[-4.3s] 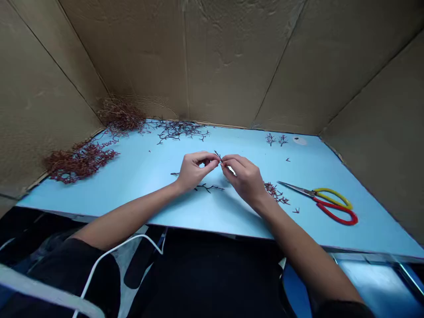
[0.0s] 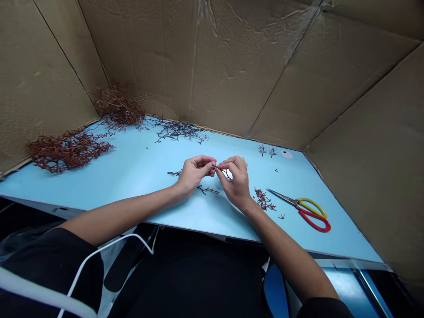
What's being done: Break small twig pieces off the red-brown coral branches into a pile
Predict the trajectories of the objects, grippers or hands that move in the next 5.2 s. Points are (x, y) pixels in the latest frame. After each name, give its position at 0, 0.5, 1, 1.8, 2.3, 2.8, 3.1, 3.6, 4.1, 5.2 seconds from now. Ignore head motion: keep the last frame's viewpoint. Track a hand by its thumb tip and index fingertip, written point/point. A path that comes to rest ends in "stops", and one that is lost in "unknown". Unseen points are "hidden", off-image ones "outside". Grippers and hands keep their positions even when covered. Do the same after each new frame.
small dark coral twig: (222, 170) (222, 170) (220, 169) (223, 164) (223, 163) (219, 164) (221, 160) (273, 153) hidden (276, 154)
right hand: (216, 168)/(217, 171) (217, 167)/(218, 171) (218, 166)/(217, 171) (223, 162)/(223, 164) (224, 162)/(223, 163) (221, 164)/(220, 167) (224, 160)/(223, 161) (272, 151)/(275, 151) unknown

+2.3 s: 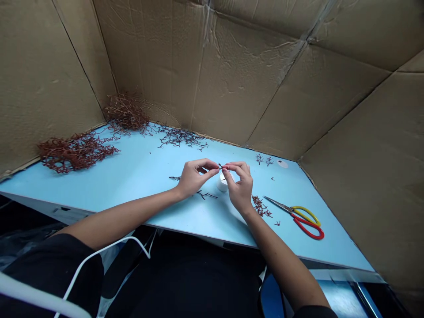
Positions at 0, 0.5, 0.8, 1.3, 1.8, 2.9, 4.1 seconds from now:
small dark coral twig: (223, 169) (219, 170) (221, 166) (270, 162) hidden (273, 164) (273, 164)
left hand: (220, 169)/(220, 170) (221, 172)/(219, 173) (221, 170)/(220, 167) (215, 165)/(215, 165) (215, 170)/(216, 173) (213, 165)/(214, 167) (199, 165)/(201, 165)
right hand: (224, 168)/(222, 169) (221, 170)/(220, 173) (224, 166)/(222, 168) (268, 160)/(271, 161) unknown

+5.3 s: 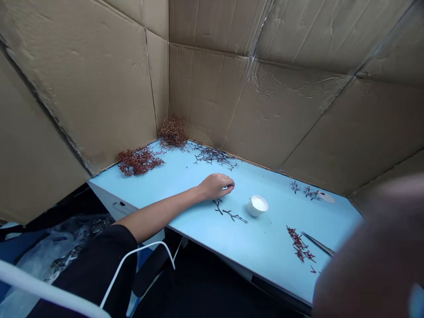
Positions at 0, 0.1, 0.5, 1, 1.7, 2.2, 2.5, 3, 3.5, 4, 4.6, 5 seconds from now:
slender dark branched coral twig: hidden hidden hidden hidden hidden hidden hidden (216, 196) (216, 196) (217, 192) (221, 184) (227, 193)
left hand: (232, 187)/(232, 189) (231, 185)/(232, 186) (232, 188)/(233, 189) (232, 187)/(233, 188) (230, 188)/(231, 191) (230, 187)/(230, 190) (231, 189)/(233, 190) (229, 184)/(229, 186) (223, 193)/(222, 193) (221, 190)/(220, 192) (230, 180)/(230, 178) (238, 187)/(236, 186)

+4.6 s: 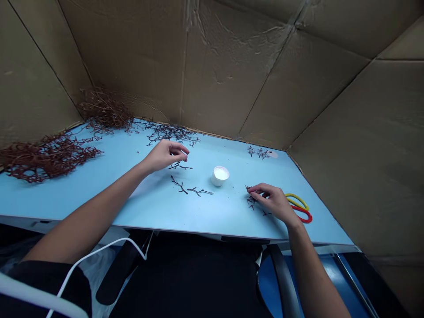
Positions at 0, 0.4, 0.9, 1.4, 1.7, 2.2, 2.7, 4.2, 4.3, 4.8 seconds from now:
slender dark branched coral twig: (179, 165) (186, 173) (189, 176) (196, 173) (194, 170) (210, 165) (210, 166) (204, 158) stops
left hand: (188, 158)/(189, 156) (197, 164)/(196, 163) (197, 169)/(196, 168) (205, 168)/(199, 168) (205, 168)/(201, 169) (217, 166)/(219, 169) (214, 168)/(217, 169) (209, 159)/(210, 159) stops
right hand: (250, 192)/(248, 193) (241, 194)/(238, 195) (236, 197)/(233, 197) (215, 175)/(217, 173) (224, 158)/(225, 156) (233, 156)/(233, 156) (235, 156)/(233, 156) (217, 185)/(217, 176) (217, 185)/(219, 177) (217, 185)/(213, 162)

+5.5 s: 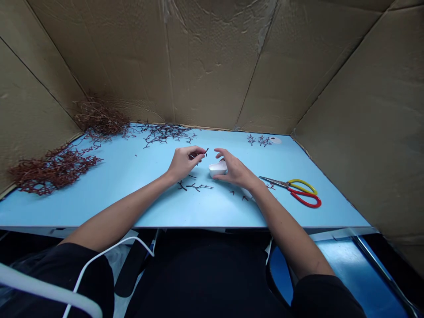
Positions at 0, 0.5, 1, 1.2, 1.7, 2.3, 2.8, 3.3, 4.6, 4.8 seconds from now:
slender dark branched coral twig: (200, 155) (200, 155) (200, 155) (200, 155) (201, 156) (201, 157) (202, 159) (205, 163) (210, 161) (212, 159)
left hand: (206, 155)/(207, 155) (206, 155)/(207, 155) (206, 155)/(206, 155) (206, 155)/(206, 155) (206, 155)/(207, 155) (206, 156)/(207, 156) (207, 158)/(208, 155) (207, 161)/(211, 162) (205, 160)/(209, 157) (203, 161)/(207, 160)
right hand: (215, 178)/(213, 155) (215, 177)/(208, 161) (212, 178)/(216, 170) (213, 177)/(214, 166) (213, 177)/(216, 169) (214, 177)/(217, 169) (211, 179)/(209, 151) (212, 179)/(212, 148) (220, 158)/(218, 162) (220, 157)/(218, 160)

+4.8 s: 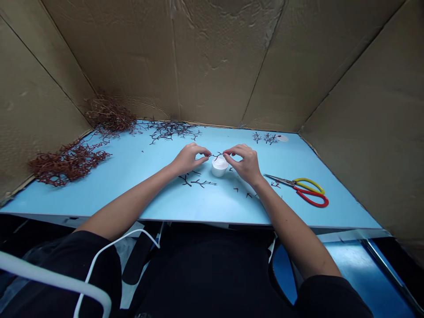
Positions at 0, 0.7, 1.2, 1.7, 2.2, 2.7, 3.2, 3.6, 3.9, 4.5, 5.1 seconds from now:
slender dark branched coral twig: (216, 155) (213, 157) (219, 155) (217, 157) (218, 156) (219, 158) (220, 158) (222, 147) (264, 113) (274, 113) (275, 114)
left hand: (207, 158)/(212, 157) (205, 156)/(207, 157) (209, 155)/(209, 154) (207, 157)/(209, 157) (207, 152)/(210, 155) (209, 157)/(212, 158) (210, 153)/(213, 153) (203, 138)/(205, 138) (227, 145)/(226, 147) (232, 168)/(231, 162) (229, 163)/(232, 162)
right hand: (224, 154)/(223, 157) (222, 157)/(222, 161) (230, 155)/(230, 159) (228, 159)/(228, 162) (228, 155)/(229, 161) (229, 157)/(231, 163) (229, 154)/(231, 163) (232, 149)/(233, 154) (267, 126)/(261, 133) (276, 122)/(269, 129) (278, 122)/(271, 128)

